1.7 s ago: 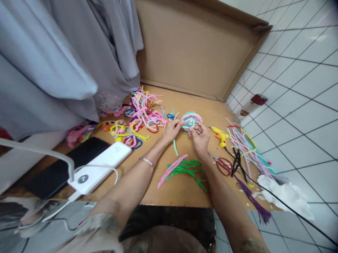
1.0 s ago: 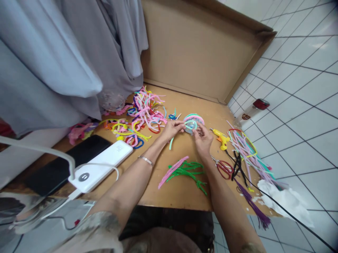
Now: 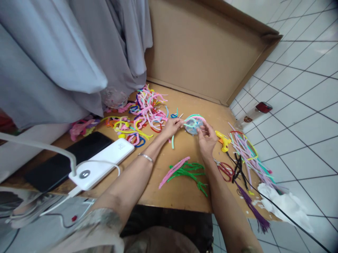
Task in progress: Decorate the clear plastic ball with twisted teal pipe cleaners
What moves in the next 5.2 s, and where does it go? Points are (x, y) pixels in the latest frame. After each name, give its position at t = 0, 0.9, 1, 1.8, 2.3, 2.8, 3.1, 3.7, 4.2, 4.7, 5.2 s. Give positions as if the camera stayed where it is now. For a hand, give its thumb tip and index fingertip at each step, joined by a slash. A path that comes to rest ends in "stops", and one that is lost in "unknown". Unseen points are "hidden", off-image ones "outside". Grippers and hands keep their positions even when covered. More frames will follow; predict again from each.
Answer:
light teal pipe cleaner: (183, 124) (186, 125) (185, 125) (193, 119) (192, 124) (191, 126) (190, 126) (193, 125) (191, 125) stops
left hand: (185, 122)/(182, 128) (188, 125)/(183, 130) (188, 124)/(183, 131) (193, 123)/(192, 127) (191, 126)/(190, 130) (192, 128)/(192, 132) (192, 129)/(193, 122) (192, 129)/(192, 127) (189, 128)/(188, 131) (188, 126)/(186, 133) (187, 125)/(187, 132)
right hand: (199, 128)/(201, 122) (193, 132)/(195, 123) (193, 132)/(195, 123) (206, 129)/(206, 125) (209, 124)/(202, 130) (200, 131)/(193, 130) (201, 130)/(196, 129) (203, 130)/(200, 131) (203, 130)/(200, 130) (204, 132)/(203, 132) (202, 132)/(204, 132)

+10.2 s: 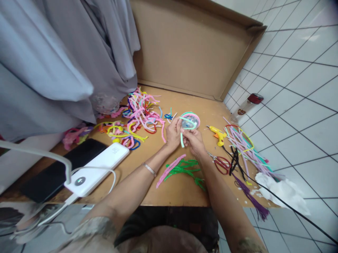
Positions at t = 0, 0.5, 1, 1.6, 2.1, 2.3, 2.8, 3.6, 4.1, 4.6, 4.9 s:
right hand: (180, 129)/(184, 134) (182, 132)/(185, 134) (182, 133)/(185, 132) (183, 135)/(186, 135) (183, 135)/(184, 136) (183, 134)/(184, 135) (192, 125)/(192, 126) (194, 126)/(193, 125) (196, 126)/(195, 126) (199, 124)/(197, 123) (199, 125)/(196, 124)

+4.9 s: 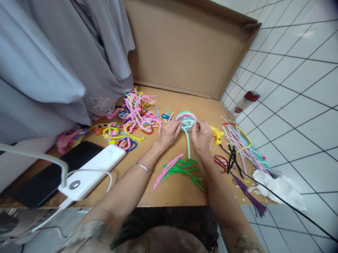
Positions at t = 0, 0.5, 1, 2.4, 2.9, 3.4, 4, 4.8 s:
light teal pipe cleaner: (183, 126) (185, 127) (186, 126) (180, 127) (185, 132) (187, 131) (189, 132) (184, 127)
left hand: (181, 125)/(182, 125) (177, 122)/(178, 125) (179, 122)/(181, 125) (181, 117)/(180, 124) (189, 123)/(186, 125) (189, 126)/(187, 126) (188, 129)/(189, 130) (182, 124)/(183, 127)
right hand: (196, 125)/(193, 124) (191, 129)/(188, 132) (193, 127)/(191, 129) (193, 127)/(191, 129) (187, 124)/(186, 124) (192, 124)/(191, 127) (191, 126)/(190, 130) (195, 125)/(192, 128)

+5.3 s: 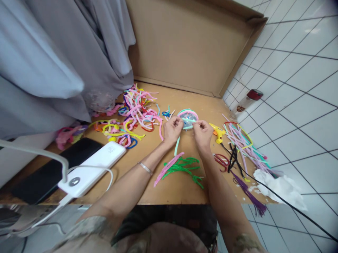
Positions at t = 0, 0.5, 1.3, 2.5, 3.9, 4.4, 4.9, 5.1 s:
left hand: (181, 121)/(182, 124) (184, 120)/(185, 122) (181, 118)/(182, 120) (189, 124)/(186, 126) (184, 125)/(181, 131) (181, 127)/(181, 131) (182, 126)/(181, 131) (184, 125)/(182, 130)
right hand: (194, 123)/(193, 126) (196, 123)/(197, 126) (187, 124)/(188, 127) (187, 123)/(190, 127) (180, 127)/(185, 130) (181, 128)/(184, 131) (183, 125)/(185, 128) (184, 124)/(186, 128)

